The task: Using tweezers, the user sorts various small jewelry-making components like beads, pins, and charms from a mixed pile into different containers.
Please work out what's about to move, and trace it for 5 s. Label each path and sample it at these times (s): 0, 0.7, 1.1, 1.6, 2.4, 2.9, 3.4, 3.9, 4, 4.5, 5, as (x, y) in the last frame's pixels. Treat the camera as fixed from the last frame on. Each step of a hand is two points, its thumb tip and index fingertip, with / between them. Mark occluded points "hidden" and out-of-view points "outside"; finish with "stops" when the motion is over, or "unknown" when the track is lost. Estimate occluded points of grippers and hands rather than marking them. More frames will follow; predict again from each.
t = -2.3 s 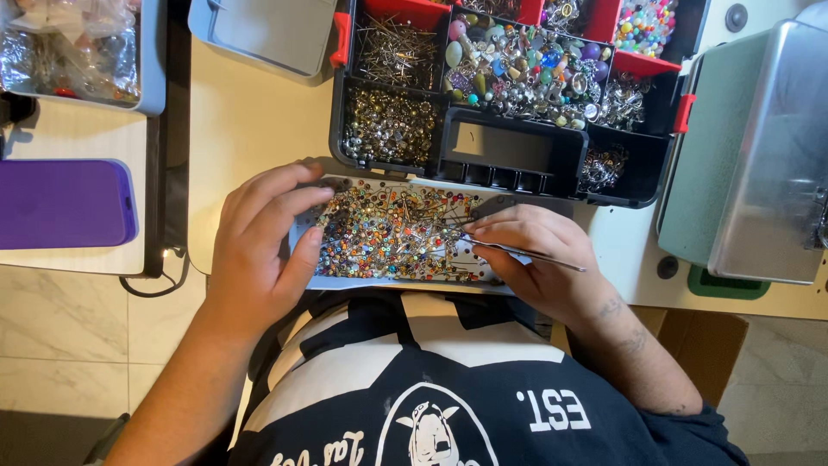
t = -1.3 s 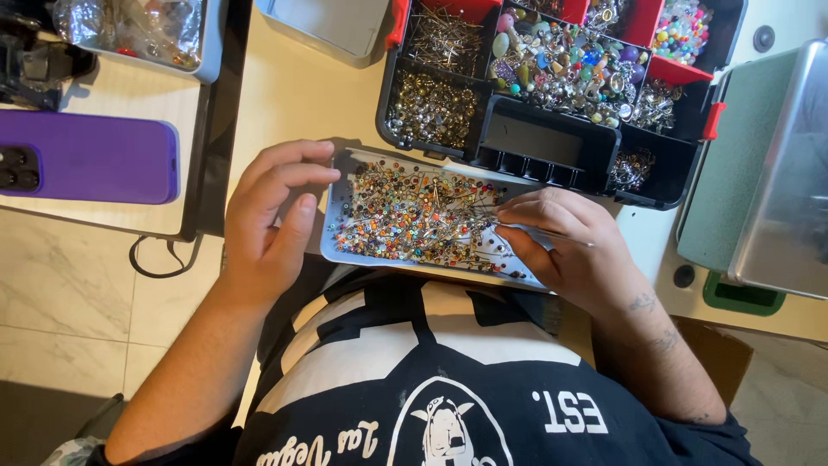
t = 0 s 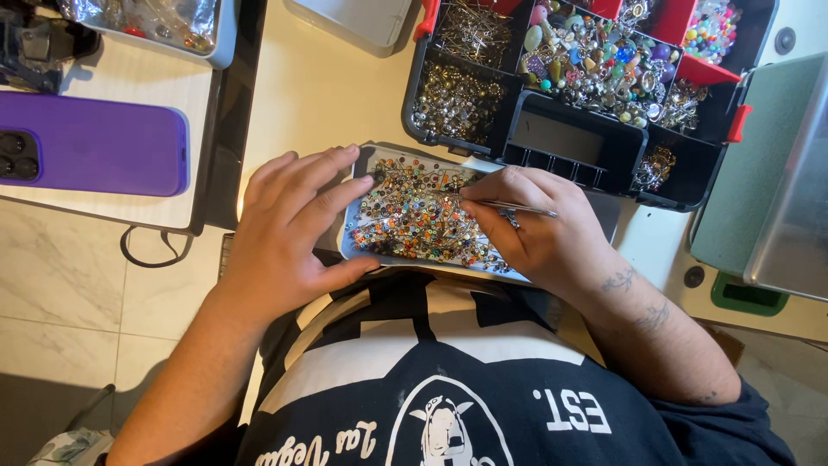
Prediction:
metal tweezers: (498, 205) (523, 218) (502, 205) (544, 213) (507, 204) (464, 200) (484, 208) (454, 256) (474, 257) (508, 234) (490, 247)
small bunch of gold beads: hidden hidden hidden hidden hidden hidden (309, 201) (340, 212) (338, 212) hidden hidden
left hand: (383, 259)/(367, 182) (319, 200)/(342, 178) (326, 201)/(349, 181) (282, 206)/(313, 172) (309, 188)/(302, 131) (279, 180)/(303, 143) (277, 192)/(317, 156) (311, 200)/(353, 162) (307, 198)/(346, 159) (295, 188)/(291, 148) (284, 178)/(301, 145)
right hand: (466, 206)/(474, 197) (482, 220)/(489, 206) (468, 204)/(474, 193) (484, 211)/(492, 199) (461, 201)/(474, 190) (433, 195)/(443, 183) (443, 201)/(451, 191) (415, 260)/(420, 237) (424, 253)/(428, 235) (467, 241)/(471, 230) (458, 253)/(459, 237)

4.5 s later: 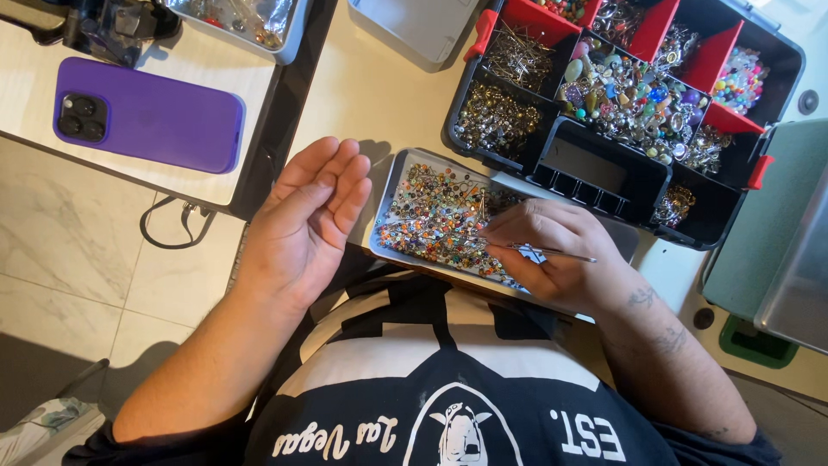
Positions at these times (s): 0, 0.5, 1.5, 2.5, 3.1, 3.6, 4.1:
metal tweezers: (528, 249) (509, 259) (504, 256) (506, 249) (510, 247) (513, 249) (551, 262)
left hand: (331, 181)/(333, 144) (322, 171)/(342, 142) (315, 182)/(347, 151) (316, 192)/(361, 169) (322, 194)/(366, 171) (330, 195)/(354, 169) (345, 196)/(390, 169)
right hand: (487, 250)/(493, 240) (477, 261)/(481, 245) (470, 256)/(476, 242) (471, 250)/(476, 239) (473, 247)/(480, 237) (477, 247)/(481, 238) (492, 250)/(498, 243)

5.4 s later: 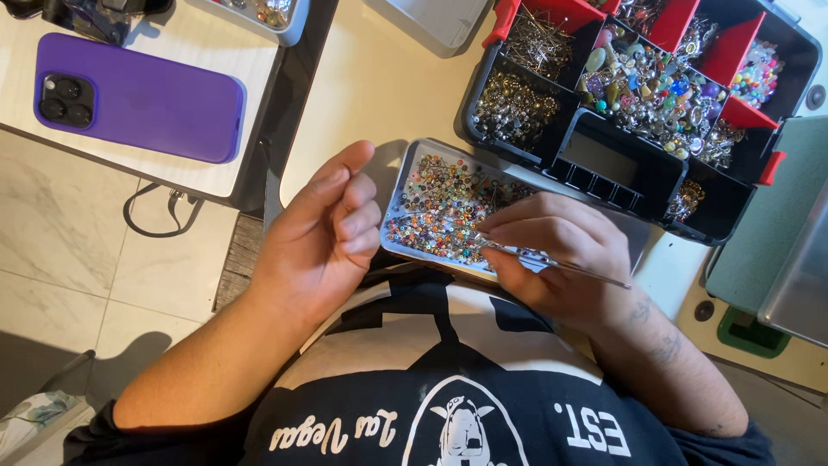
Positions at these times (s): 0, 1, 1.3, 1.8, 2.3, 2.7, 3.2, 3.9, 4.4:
metal tweezers: (543, 260) (490, 261) (493, 262) (497, 253) (554, 229) (531, 205) (509, 210) (512, 214) (499, 236)
small bunch of gold beads: hidden hidden hidden (369, 212) (360, 199) (346, 169) (352, 178) (353, 181) (367, 196)
left hand: (345, 181)/(368, 152) (333, 179)/(372, 146) (335, 184)/(379, 153) (364, 186)/(411, 158) (347, 168)/(381, 146) (329, 139)/(361, 116) (335, 152)/(368, 130) (334, 156)/(369, 135) (357, 173)/(404, 144)
right hand: (481, 252)/(492, 239) (452, 255)/(461, 246) (454, 254)/(462, 244) (457, 242)/(461, 228) (504, 223)/(513, 210) (503, 196)/(506, 193) (479, 202)/(482, 203) (480, 201)/(482, 204) (466, 235)/(473, 223)

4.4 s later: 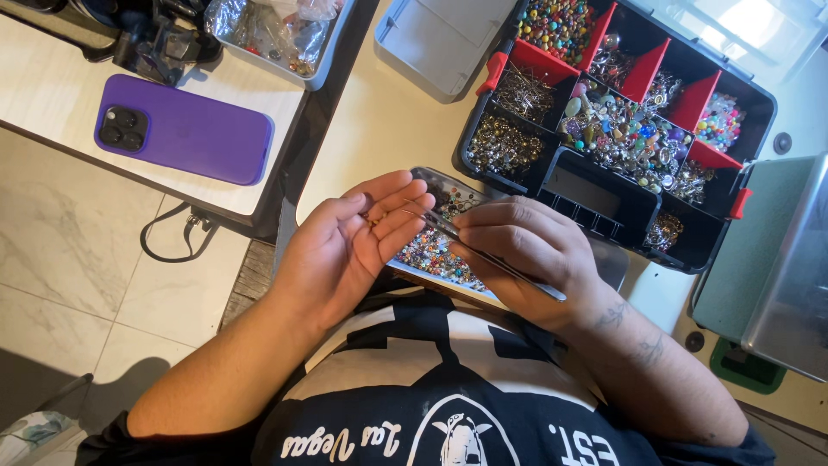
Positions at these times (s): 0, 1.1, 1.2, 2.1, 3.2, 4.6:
metal tweezers: (486, 254) (484, 230) (486, 230) (503, 240) (548, 235) (483, 226)
small bunch of gold beads: (373, 220) (350, 210) (350, 209) (354, 209) (350, 212) (357, 218)
left hand: (364, 199)/(407, 176) (332, 190)/(368, 170) (332, 191)/(368, 170) (337, 189)/(374, 172) (332, 192)/(369, 175) (340, 200)/(378, 185)
right hand: (458, 252)/(464, 242) (467, 231)/(464, 223) (467, 231)/(465, 222) (468, 234)/(482, 227) (506, 219)/(518, 220) (454, 219)/(463, 213)

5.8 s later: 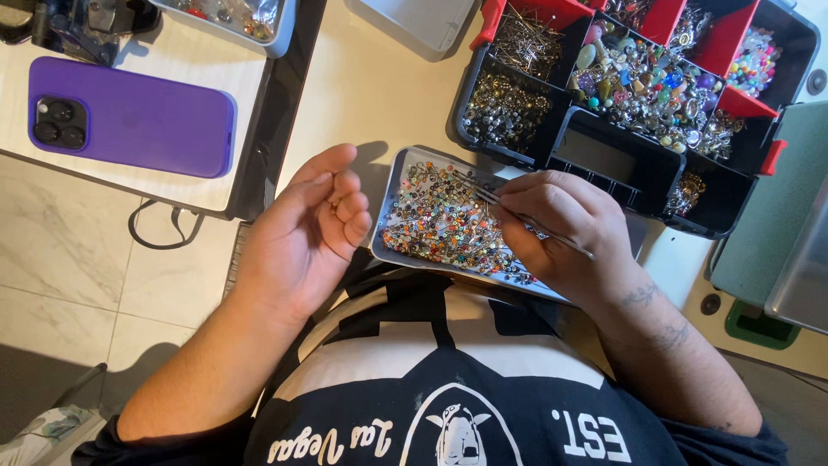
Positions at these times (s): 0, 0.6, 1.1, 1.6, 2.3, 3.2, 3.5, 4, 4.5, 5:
metal tweezers: (524, 217) (512, 216) (530, 268) (543, 223) (564, 241) (509, 232) (504, 235) (489, 231) (541, 255) (522, 234)
small bunch of gold beads: (335, 205) (338, 206) (357, 217) (358, 213) (361, 207) (323, 201) (330, 203) stops
left hand: (329, 181)/(349, 155) (322, 179)/(362, 151) (344, 189)/(393, 160) (318, 174)/(345, 169) (344, 180)/(391, 158) (296, 177)/(327, 151) (302, 180)/(338, 154) (307, 183)/(346, 160) (320, 183)/(369, 157) (310, 176)/(354, 153)
right hand: (494, 208)/(505, 207) (482, 214)/(486, 203) (499, 260)/(499, 245) (509, 213)/(519, 213) (508, 225)/(526, 224) (470, 228)/(484, 221) (466, 230)/(478, 225) (464, 233)/(474, 229) (484, 246)/(501, 238) (485, 230)/(493, 220)

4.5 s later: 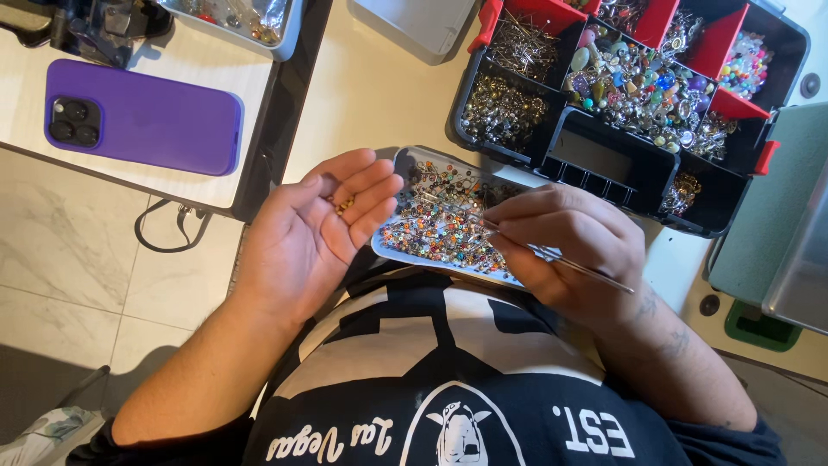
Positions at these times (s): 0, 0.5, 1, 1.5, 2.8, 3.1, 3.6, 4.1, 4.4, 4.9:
metal tweezers: (537, 251) (519, 231) (504, 237) (529, 234) (518, 234) (514, 224) (512, 218) (509, 210) (515, 214) (553, 216)
small bunch of gold beads: (343, 205) (338, 202) (336, 204) (343, 206) (328, 189) (330, 190) (332, 196) (332, 200) (333, 201) (353, 205)
left hand: (323, 183)/(371, 158) (314, 177)/(357, 155) (312, 180)/(347, 164) (319, 186)/(367, 163) (305, 169)/(340, 141) (308, 170)/(344, 145) (310, 176)/(349, 152) (309, 181)/(346, 158) (308, 181)/(348, 160) (333, 185)/(382, 166)
right hand: (482, 242)/(498, 235) (483, 227)/(490, 217) (476, 239)/(479, 232) (495, 231)/(504, 225) (478, 228)/(496, 215) (482, 217)/(498, 211) (483, 210)/(493, 202) (483, 206)/(493, 201) (485, 201)/(496, 203) (507, 211)/(530, 209)

